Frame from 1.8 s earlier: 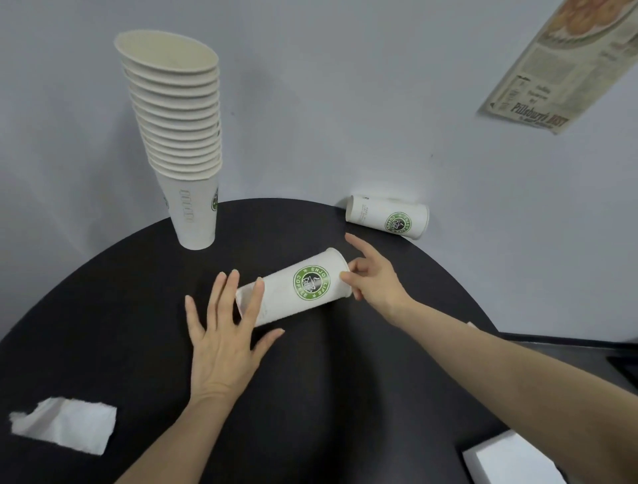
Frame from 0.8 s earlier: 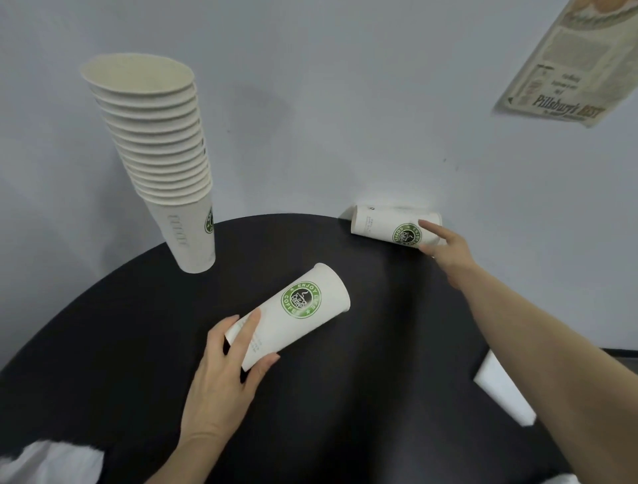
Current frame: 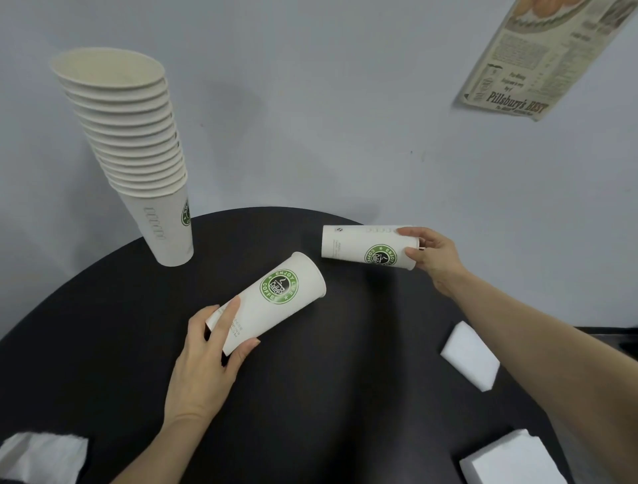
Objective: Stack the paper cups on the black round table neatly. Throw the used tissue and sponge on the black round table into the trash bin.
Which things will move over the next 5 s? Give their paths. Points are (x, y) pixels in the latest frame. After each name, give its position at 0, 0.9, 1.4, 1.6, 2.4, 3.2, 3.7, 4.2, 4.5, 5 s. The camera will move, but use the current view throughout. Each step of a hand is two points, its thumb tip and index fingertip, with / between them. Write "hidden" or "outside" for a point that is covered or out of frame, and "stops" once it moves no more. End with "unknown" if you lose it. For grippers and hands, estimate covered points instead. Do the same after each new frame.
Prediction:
white paper cup with green logo: (267, 302) (270, 302) (281, 301) (274, 299) (33, 0) outside (102, 84) hidden hidden hidden
white paper cup with green logo: (371, 247) (345, 260) (317, 268) (296, 252) outside outside (58, 4) hidden hidden hidden
left hand: (253, 345)/(240, 301) (254, 340)/(230, 294) (259, 340)/(236, 296) (282, 342)/(255, 273) unknown
right hand: (405, 254)/(399, 234) (377, 251)/(369, 231) (331, 276)/(320, 247) (304, 273)/(296, 229) outside outside (48, 41)/(160, 35) (92, 148)/(176, 107) (168, 302)/(234, 255) outside

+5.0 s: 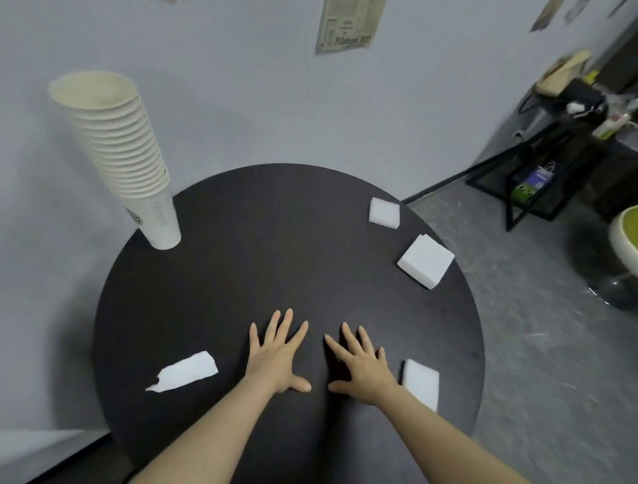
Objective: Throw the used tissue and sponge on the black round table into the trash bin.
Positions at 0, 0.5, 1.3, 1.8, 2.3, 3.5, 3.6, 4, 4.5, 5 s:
crumpled white tissue: (185, 371) (185, 371) (185, 371) (185, 371) (202, 362) (558, 423) (549, 424) (477, 416) (436, 415) (446, 415)
flat white sponge: (421, 384) (421, 384) (402, 381) (400, 383) (399, 390) (585, 470) (577, 471) (504, 454) (443, 425) (434, 413)
left hand: (308, 385)/(304, 318) (315, 419)/(315, 342) (313, 417)/(317, 342) (189, 382)/(182, 347) (204, 368)/(194, 370) (552, 427)/(557, 422) (545, 434)/(546, 426) (484, 429)/(473, 413) (441, 430)/(434, 411) (450, 433)/(448, 417)
right hand: (329, 384)/(326, 332) (329, 386)/(323, 331) (403, 405)/(384, 367) (395, 408)/(381, 365) (394, 414)/(380, 368) outside/(593, 453) outside/(585, 452) (516, 466)/(511, 432) (450, 434)/(452, 409) (473, 446)/(474, 419)

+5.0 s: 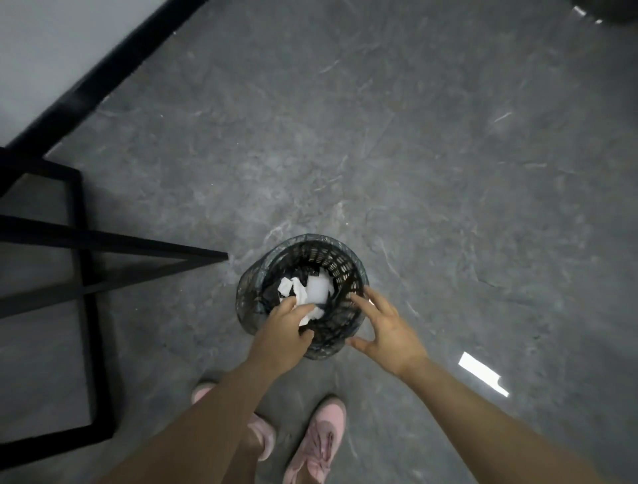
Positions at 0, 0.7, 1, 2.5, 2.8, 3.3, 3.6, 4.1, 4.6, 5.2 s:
crumpled white tissue: (300, 302) (289, 300) stops
small white sponge: outside outside outside outside outside hidden (191, 52) (225, 257) (239, 304) (308, 304)
large white sponge block: outside outside outside outside outside (281, 105) (456, 280) (346, 312) (321, 298) (313, 283)
left hand: (310, 328)/(312, 300) (322, 293)/(312, 250) unknown
right hand: (345, 338)/(350, 289) (371, 347)/(378, 267) unknown

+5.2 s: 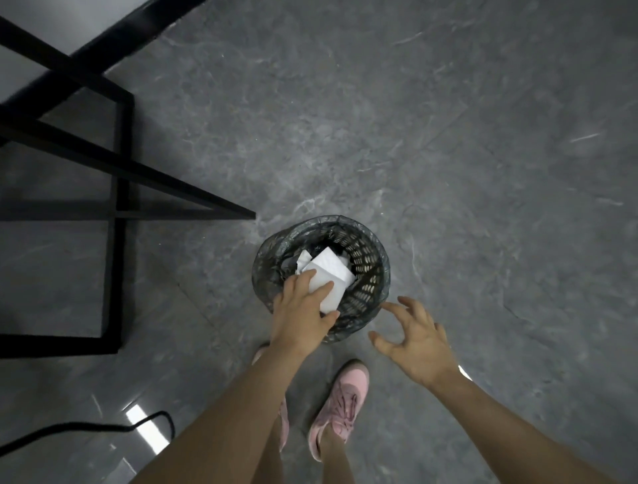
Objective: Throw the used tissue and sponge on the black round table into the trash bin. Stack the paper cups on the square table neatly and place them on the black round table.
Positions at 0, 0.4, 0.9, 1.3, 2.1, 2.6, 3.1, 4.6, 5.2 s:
right hand: (370, 333)/(380, 299) (383, 349)/(393, 310) unknown

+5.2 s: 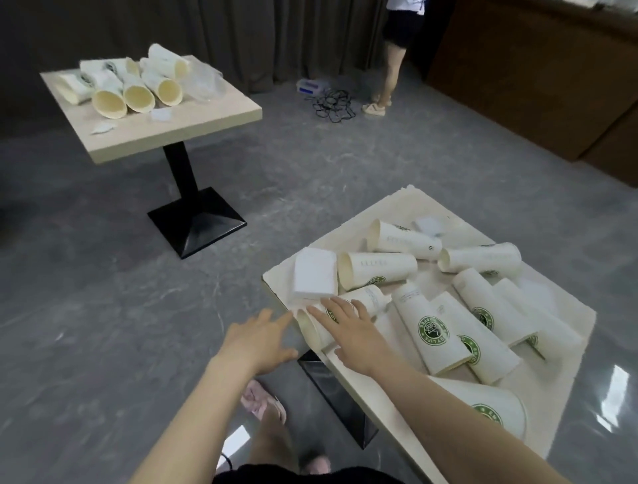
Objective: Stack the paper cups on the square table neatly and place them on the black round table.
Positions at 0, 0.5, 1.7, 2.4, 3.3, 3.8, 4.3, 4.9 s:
white paper cup with green logo: (342, 314) (321, 296) (289, 249) (334, 261) (411, 336) (414, 362) (411, 360) (379, 347)
white paper cup with green logo: (377, 269) (377, 269) (374, 255) (427, 230) (426, 331) (440, 357) (437, 358) (432, 358)
white paper cup with green logo: (478, 409) (478, 409) (478, 409) (478, 409) (478, 409) (468, 410) (474, 413) (502, 371)
left hand: (298, 347)/(296, 304) (301, 334)/(298, 271) (304, 265)/(295, 202) (351, 275)/(352, 213) (452, 365)/(441, 280) (448, 388)/(458, 311) (443, 391)/(458, 316) (442, 393)/(463, 319)
right hand: (341, 344)/(312, 303) (314, 320)/(326, 272) (351, 272)/(333, 234) (424, 221)/(463, 194) (431, 332)/(434, 325) (516, 430)/(531, 407) (533, 434)/(532, 413) (574, 397)/(583, 377)

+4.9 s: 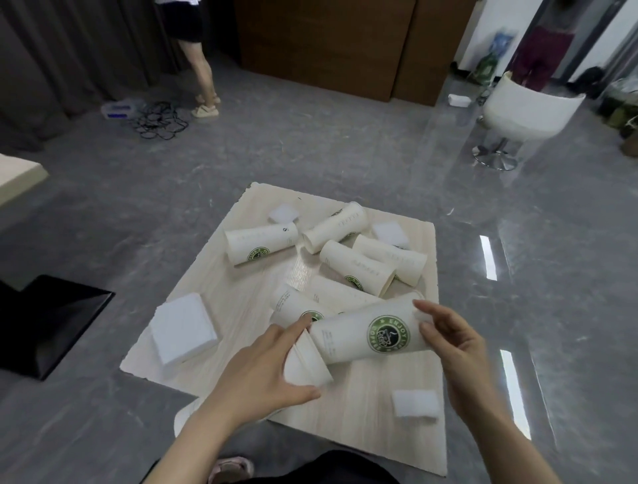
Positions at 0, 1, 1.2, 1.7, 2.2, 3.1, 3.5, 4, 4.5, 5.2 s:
white paper cup with green logo: (251, 387) (226, 399) (209, 397) (195, 398) (191, 391) (227, 399) (184, 403) (193, 403) (191, 410) (193, 398)
white paper cup with green logo: (307, 361) (284, 366) (267, 359) (251, 357) (248, 350) (284, 364) (239, 356) (246, 357) (246, 364) (248, 356)
white paper cup with green logo: (371, 330) (301, 362) (283, 356) (267, 355) (264, 348) (293, 359) (250, 354) (256, 356) (255, 362) (259, 351)
white paper cup with green logo: (300, 310) (300, 310) (300, 310) (308, 321) (320, 310) (301, 351) (254, 346) (261, 348) (262, 355) (263, 346)
white paper cup with green logo: (344, 296) (344, 296) (344, 296) (344, 296) (344, 296) (344, 296) (296, 360) (301, 370) (302, 363) (321, 314)
left hand: (323, 394)/(314, 311) (309, 391)/(294, 311) (286, 381)/(270, 306) (273, 378)/(255, 305) (272, 370)/(252, 297) (311, 382)/(292, 307) (262, 370)/(241, 308) (269, 373)/(249, 310) (270, 379)/(250, 315) (273, 374)/(255, 304)
right hand: (419, 325)/(417, 307) (298, 366)/(290, 332) (331, 350)/(331, 330) (323, 351)/(318, 328) (360, 315)/(358, 290) (297, 365)/(284, 341) (292, 407)/(276, 375) (316, 434)/(317, 361) (315, 413)/(319, 354) (360, 317)/(366, 278)

